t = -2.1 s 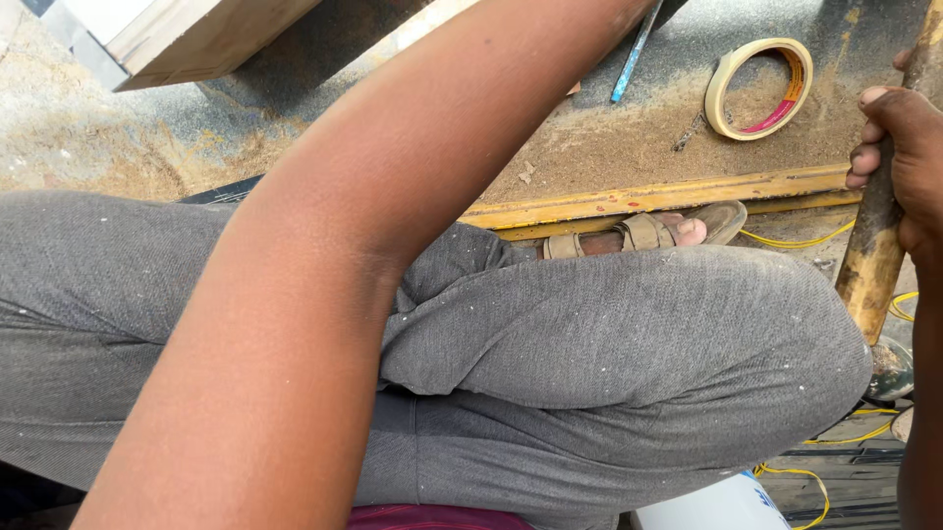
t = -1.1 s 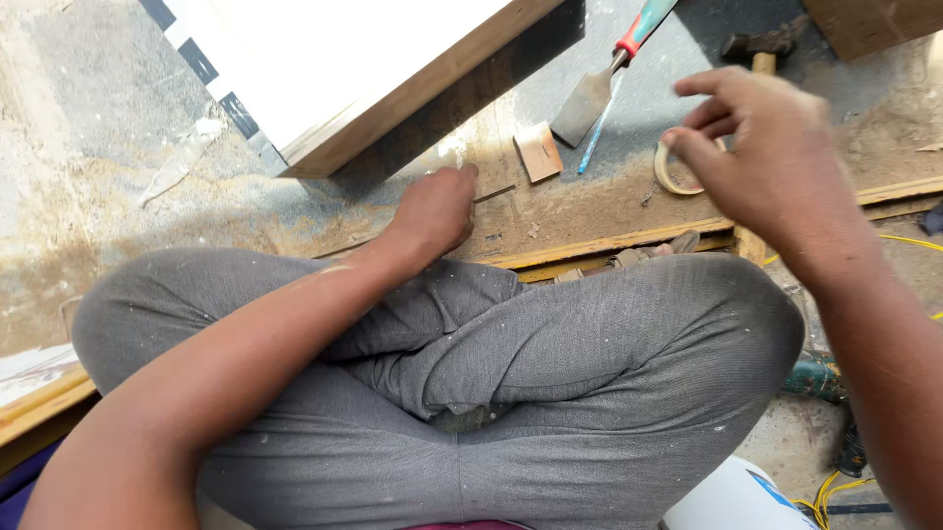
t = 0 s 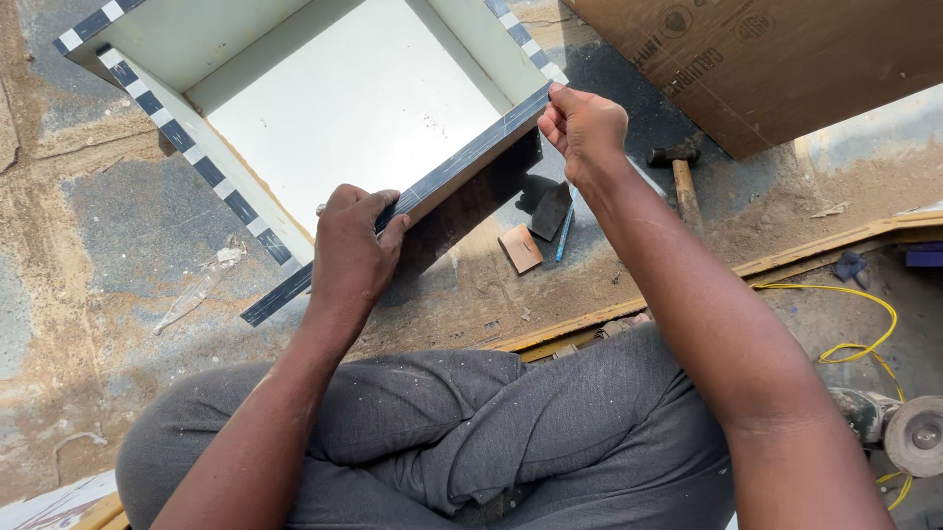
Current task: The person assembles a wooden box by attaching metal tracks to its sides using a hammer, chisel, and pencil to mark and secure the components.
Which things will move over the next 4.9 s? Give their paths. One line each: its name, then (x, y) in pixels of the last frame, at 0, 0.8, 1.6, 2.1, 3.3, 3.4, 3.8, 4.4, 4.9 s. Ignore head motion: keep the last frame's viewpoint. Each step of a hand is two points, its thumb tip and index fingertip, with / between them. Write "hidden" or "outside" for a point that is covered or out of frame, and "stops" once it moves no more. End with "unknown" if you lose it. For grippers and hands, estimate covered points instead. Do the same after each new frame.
blue pen: (566, 231) (566, 231) (566, 231) (566, 231) (566, 231) (566, 231) (566, 231) (574, 222) (433, 77)
long dark blue edging strip: (405, 202) (408, 200) (412, 199) (416, 199) (432, 186) (432, 185) (429, 196) (426, 195) (408, 195)
left hand: (407, 219)/(393, 197) (408, 216)/(396, 197) (403, 211)/(395, 199) (394, 209)/(396, 225) (411, 221)/(404, 220) (410, 216)/(399, 211) (405, 232)/(401, 208) (407, 229)/(398, 205) (390, 220)/(385, 193)
right hand: (556, 87)/(554, 94) (543, 90)/(551, 97) (548, 95)/(560, 71) (552, 96)/(541, 77) (561, 84)/(583, 68) (561, 80)/(577, 67) (585, 108)/(579, 114) (587, 180)/(595, 188) (515, 76)/(515, 71)

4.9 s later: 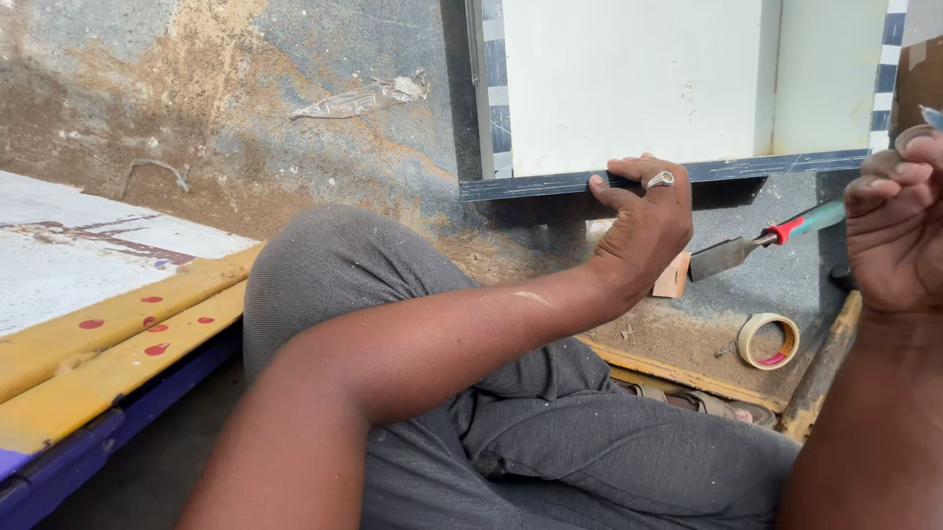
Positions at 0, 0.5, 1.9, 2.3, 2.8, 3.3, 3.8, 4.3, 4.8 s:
blue pen: (930, 118) (624, 175) (587, 179) (590, 181) (592, 179) (589, 182) (587, 193) (582, 192) (582, 187)
long dark blue edging strip: (666, 174) (697, 191) (690, 202) (689, 204) (687, 203) (689, 202) (697, 190) stops
left hand: (615, 180)/(639, 152) (625, 280)/(640, 263) (622, 318)/(647, 297) (624, 322)/(644, 300) (622, 325)/(641, 306) (624, 322)/(640, 304) (641, 291)/(668, 272) stops
right hand: (921, 150)/(918, 143) (554, 182)/(549, 182) (534, 186)/(535, 182) (533, 184)/(536, 181) (531, 181)/(535, 175) (533, 184)/(534, 180) (538, 196)/(538, 196) (537, 196)/(539, 194) (540, 188)/(542, 186)

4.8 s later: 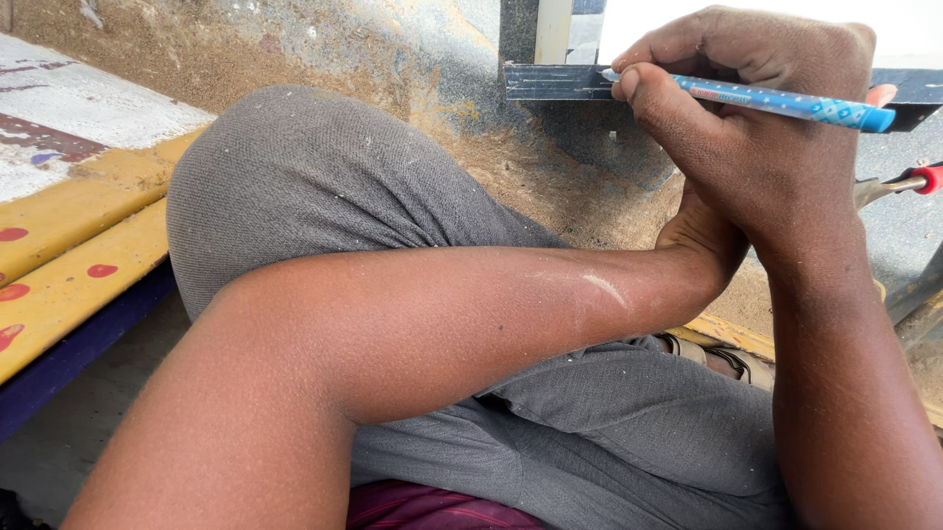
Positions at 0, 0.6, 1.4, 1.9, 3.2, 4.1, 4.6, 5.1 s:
wooden-handled hammer: (917, 327) (917, 327) (917, 327) (917, 327) (917, 327) (917, 327) (917, 327) (822, 405)
chisel with red and green handle: (917, 181) (917, 181) (917, 181) (917, 181) (917, 181) (925, 177) outside outside
blue pen: (748, 97) (848, 53) outside outside (920, 324) (908, 386) (905, 380) outside
long dark blue edging strip: (832, 84) (847, 86) outside outside (887, 262) outside stops
left hand: (706, 217)/(745, 194) (696, 168)/(740, 132) (745, 92)/(831, 54) (771, 78)/(806, 44) (659, 219)/(685, 189) (938, 206)/outside outside outside/(923, 331)
right hand: (642, 77)/(645, 72) outside outside outside (875, 299)/(937, 312) (859, 348)/(890, 358) (863, 349)/(900, 354) (810, 369)/(864, 378)

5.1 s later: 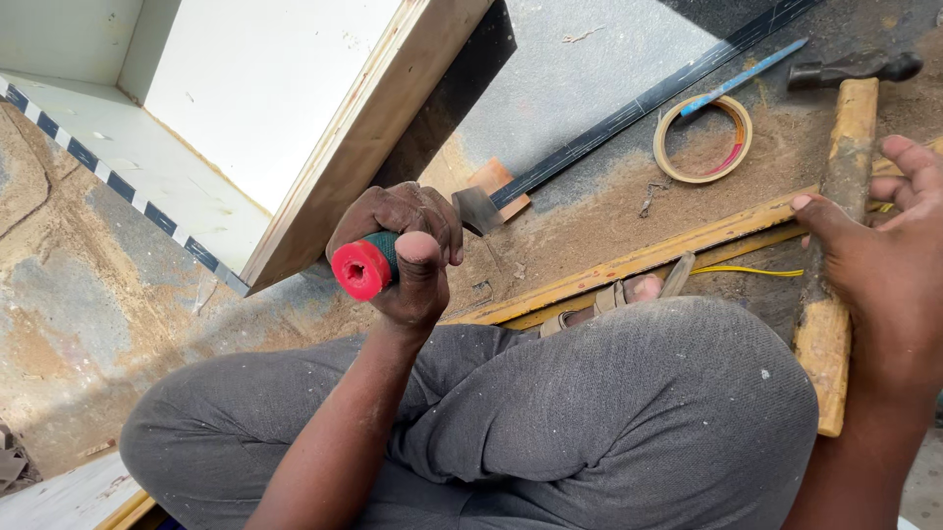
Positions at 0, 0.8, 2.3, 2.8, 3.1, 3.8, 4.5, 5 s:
wooden-handled hammer: (838, 236) (855, 250) (673, 128) (657, 23) outside outside stops
chisel with red and green handle: (420, 238) (468, 210) (436, 209) (413, 230) (414, 214) stops
blue pen: (744, 77) (744, 77) (744, 77) (744, 77) (728, 53) outside (737, 130) (737, 130)
long dark blue edging strip: (648, 102) (648, 102) (648, 102) (648, 102) (648, 102) (648, 102) (696, 52) (617, 92)
left hand: (418, 254)/(417, 237) (480, 217)/(465, 215) (385, 183)/(377, 193) (367, 238)/(357, 241) (380, 241)/(367, 248) (399, 238)/(378, 243) (424, 242)/(411, 238) (460, 245)/(443, 219)
right hand: (801, 205)/(900, 148) (828, 226)/(807, 180) (639, 177)/(642, 73) (607, 66)/(594, 42) outside outside (752, 55)/(743, 23) (670, 77)/(678, 64)

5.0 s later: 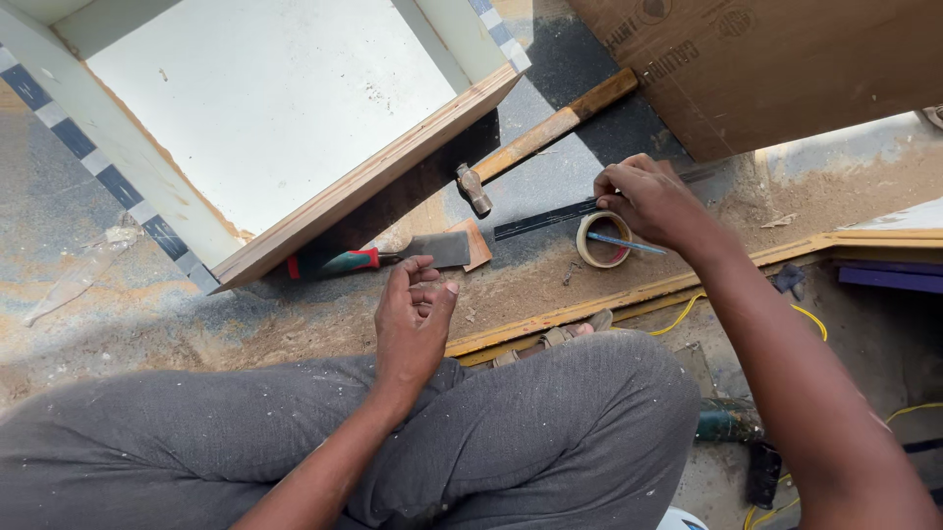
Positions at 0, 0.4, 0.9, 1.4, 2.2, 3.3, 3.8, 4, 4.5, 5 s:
long dark blue edging strip: (607, 203) (243, 387) (127, 245) (178, 234) (278, 205) (353, 179) (256, 204) (173, 240) (150, 253) (261, 211)
left hand: (451, 285)/(431, 262) (303, 258)/(307, 237) (240, 249)/(247, 239) (262, 260)/(232, 238) (233, 251)/(231, 243) (249, 273)/(223, 256) (243, 271)/(228, 256) (218, 253)/(231, 245) (263, 232)/(251, 218) (210, 202)/(153, 192)
right hand: (600, 203)/(604, 197) (464, 225)/(440, 194) (351, 201)/(324, 185) (352, 207)/(330, 188) (348, 214)/(318, 179) (408, 107)/(458, 89) (407, 131)/(471, 70) (412, 131)/(473, 63) (425, 130)/(477, 77) (420, 131)/(474, 80)

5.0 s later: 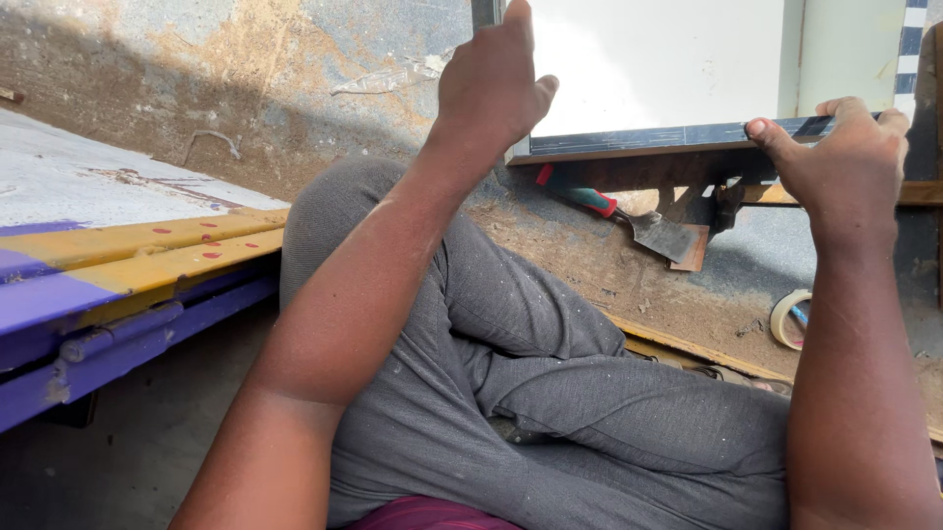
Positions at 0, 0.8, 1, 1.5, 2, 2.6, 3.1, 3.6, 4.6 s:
chisel with red and green handle: (617, 212) (617, 212) (617, 212) (617, 212) (617, 212) (617, 212) (628, 222) (783, 270) (883, 253)
long dark blue edging strip: (712, 134) (709, 138) (708, 138) (717, 137) (812, 284) (811, 293) (807, 314) (808, 307) (799, 328)
left hand: (553, 90)/(521, 56) (553, 96)/(530, 54) (599, 158)/(600, 149) (610, 152)/(609, 154) (681, 254)/(691, 232) (585, 208)/(530, 205) (583, 196)/(576, 204) (754, 276)/(710, 260) (828, 253)/(776, 256)
right hand: (752, 134)/(836, 117) (750, 142)/(829, 126) (759, 146)/(829, 135) (763, 152)/(823, 128) (783, 298)/(776, 268) (773, 301)/(781, 276) (770, 317)/(777, 283) (725, 293)/(738, 256) (720, 294)/(699, 264)

